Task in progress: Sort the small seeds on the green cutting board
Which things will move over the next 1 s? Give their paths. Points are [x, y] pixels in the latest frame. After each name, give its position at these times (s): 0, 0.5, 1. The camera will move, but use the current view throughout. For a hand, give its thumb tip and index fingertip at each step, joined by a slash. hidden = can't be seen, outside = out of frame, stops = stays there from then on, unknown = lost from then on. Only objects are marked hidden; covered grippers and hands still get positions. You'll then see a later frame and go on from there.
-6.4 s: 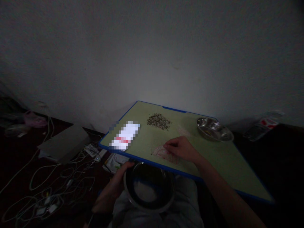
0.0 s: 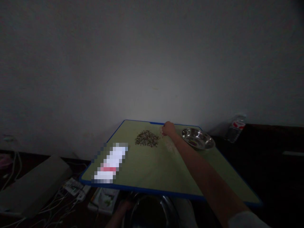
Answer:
clear plastic scraper: [162, 132] [161, 137] [159, 142]
left hand: [135, 202]/[140, 198] [136, 202]/[139, 196] [142, 192]/[142, 187]
right hand: [164, 128]/[164, 128] [162, 134]/[160, 136] [160, 138]/[159, 140]

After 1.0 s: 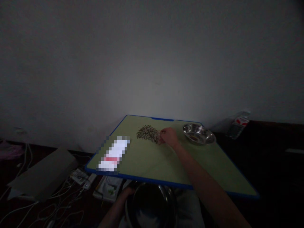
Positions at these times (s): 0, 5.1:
dark round steel bowl: [151, 205] [145, 207]
left hand: [142, 183]/[143, 178] [128, 182]/[133, 182]

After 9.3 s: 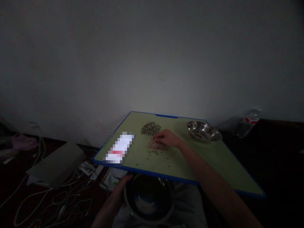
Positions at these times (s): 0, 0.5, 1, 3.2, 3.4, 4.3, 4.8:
clear plastic scraper: [157, 145] [156, 147] [156, 148] [158, 151] [161, 149] [170, 164] [169, 157]
dark round steel bowl: [149, 198] [149, 198] [150, 199] [151, 200] [152, 200] [156, 197] [155, 193]
left hand: [132, 174]/[134, 186] [133, 174]/[137, 182] [133, 175]/[138, 181] [134, 175]/[139, 183] [136, 177]/[140, 181] [138, 177]/[142, 188] [138, 174]/[139, 185]
right hand: [156, 140]/[153, 140] [156, 142]/[152, 143] [155, 143]/[152, 144] [157, 145]/[154, 147] [162, 145]/[159, 146] [174, 161]/[167, 158] [172, 152]/[167, 151]

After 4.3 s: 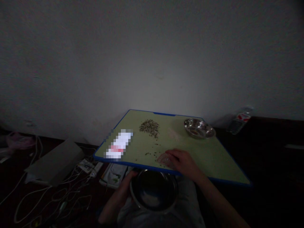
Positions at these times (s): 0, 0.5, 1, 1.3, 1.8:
clear plastic scraper: [167, 160] [166, 152] [163, 149] [160, 152] [160, 154]
dark round steel bowl: [154, 189] [153, 186] [147, 185] stops
left hand: [137, 172]/[140, 182] [137, 169]/[138, 179] [132, 170]/[133, 175] [131, 169]/[130, 174] [131, 170]/[129, 177]
right hand: [170, 157]/[164, 154] [169, 149]/[165, 147] [166, 145]/[163, 144] [163, 148]/[158, 146] [163, 149]/[158, 148]

